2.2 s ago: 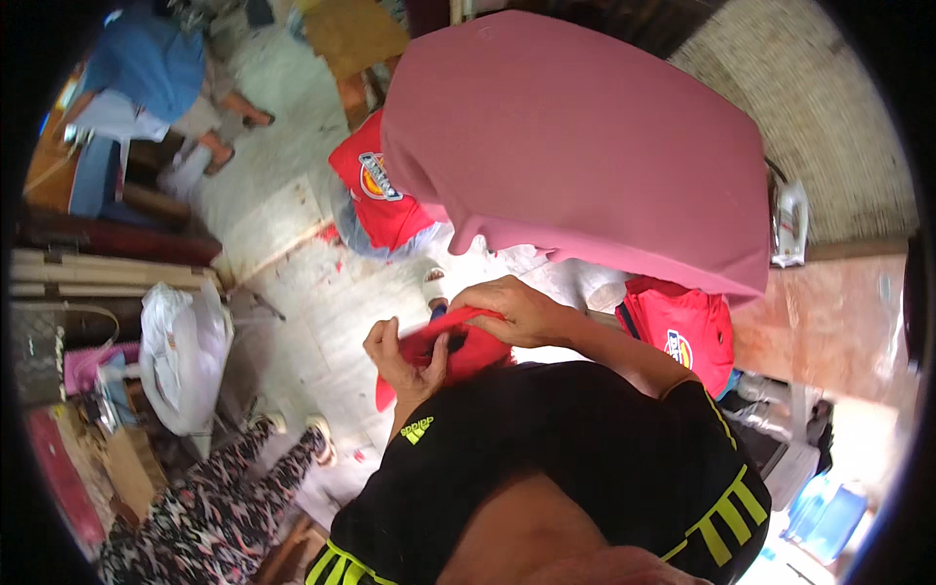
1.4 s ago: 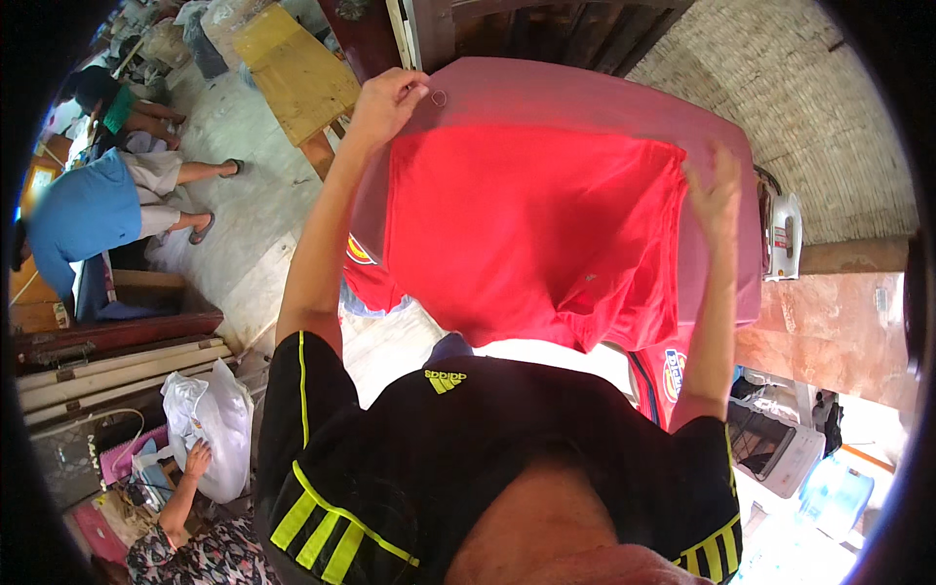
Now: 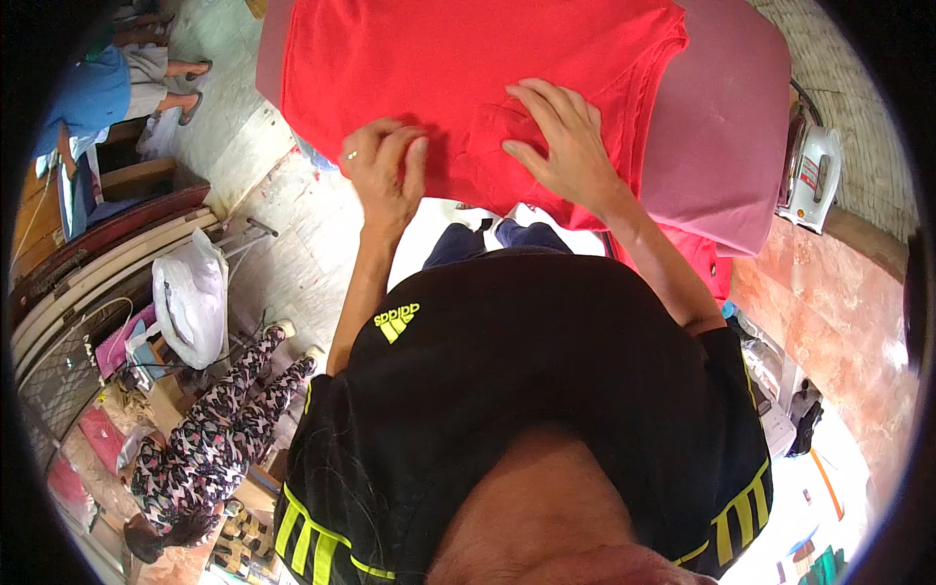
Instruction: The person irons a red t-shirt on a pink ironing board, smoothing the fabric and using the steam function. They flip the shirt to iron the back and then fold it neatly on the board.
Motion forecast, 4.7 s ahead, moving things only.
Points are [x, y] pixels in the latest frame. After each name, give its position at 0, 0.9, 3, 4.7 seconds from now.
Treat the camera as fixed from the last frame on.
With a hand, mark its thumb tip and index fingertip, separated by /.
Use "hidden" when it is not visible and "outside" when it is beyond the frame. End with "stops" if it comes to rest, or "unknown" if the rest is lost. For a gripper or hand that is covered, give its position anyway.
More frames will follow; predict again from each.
red Dickies sleeveless shirt: [475, 95] [473, 89] [158, 396] [52, 352]
left hand: [415, 137]/[413, 132] [569, 160]/[569, 147] [210, 529]/[201, 524] unknown
right hand: [511, 149]/[509, 101] [642, 156]/[656, 147] unknown

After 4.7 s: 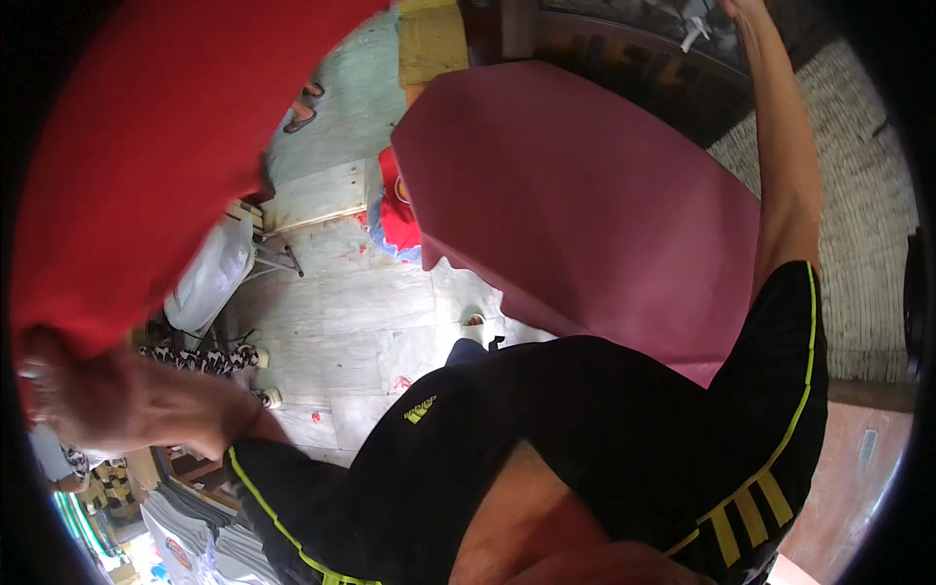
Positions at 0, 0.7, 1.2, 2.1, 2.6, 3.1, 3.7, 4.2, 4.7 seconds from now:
red Dickies sleeveless shirt: [161, 132] [611, 227] [643, 224] [585, 232] [574, 236] [576, 234] [575, 237] [576, 233] [578, 241]
left hand: [131, 353]/[57, 265] [655, 356]/[665, 352] [657, 248]/[671, 223] [543, 70]/[529, 56] [523, 71]/[508, 57] [536, 68]/[522, 56] stops
right hand: outside [711, 128]/[718, 113] [737, 253]/[728, 238] [602, 374]/[600, 371] [604, 410]/[604, 407] [606, 399]/[605, 397] [600, 405]/[599, 403] [600, 400]/[599, 397] [606, 393]/[605, 390]

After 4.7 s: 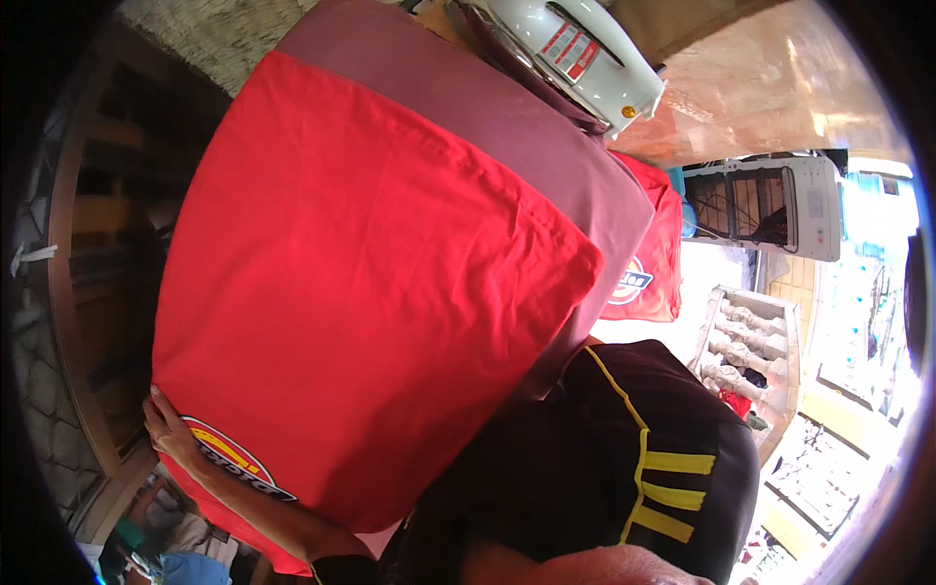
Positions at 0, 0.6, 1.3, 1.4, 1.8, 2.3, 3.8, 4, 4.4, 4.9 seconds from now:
red Dickies sleeveless shirt: [358, 300] [337, 359] [324, 403] [327, 385] [340, 394] [349, 420] [326, 362] [331, 354] [371, 276] [385, 258]
left hand: [154, 388]/[147, 390] [196, 400]/[164, 396] [292, 545]/[288, 558] [287, 544]/[290, 542] [281, 544]/[286, 548] [375, 506]/[373, 509] [355, 464]/[333, 464] [306, 270]/[296, 247] [289, 75]/[293, 64] [276, 63]/[280, 59]
right hand: [556, 288]/[552, 286] [539, 305]/[532, 307] [557, 168]/[557, 152] [559, 171]/[561, 153] [568, 176]/[575, 166] [579, 185]/[580, 176] [588, 249]/[577, 241] [599, 262]/[588, 256] [597, 289]/[593, 277] [598, 293]/[586, 261]

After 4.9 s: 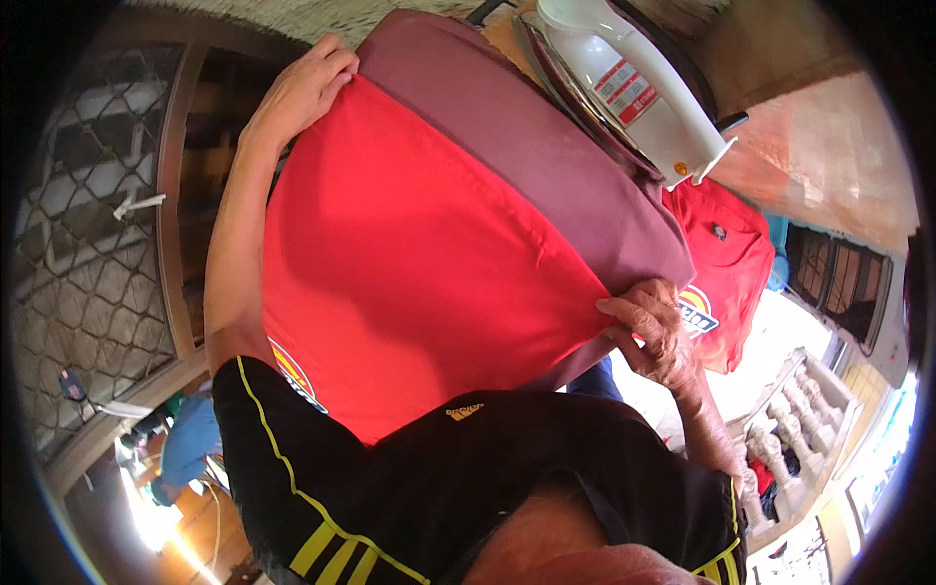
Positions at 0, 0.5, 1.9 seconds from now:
red Dickies sleeveless shirt: [409, 263] [416, 283] [369, 363]
left hand: [345, 71]/[349, 67] [397, 24]/[406, 6] [308, 429]/[306, 432]
right hand: [609, 336]/[599, 306] [668, 296]/[653, 281] [561, 239]/[523, 204]

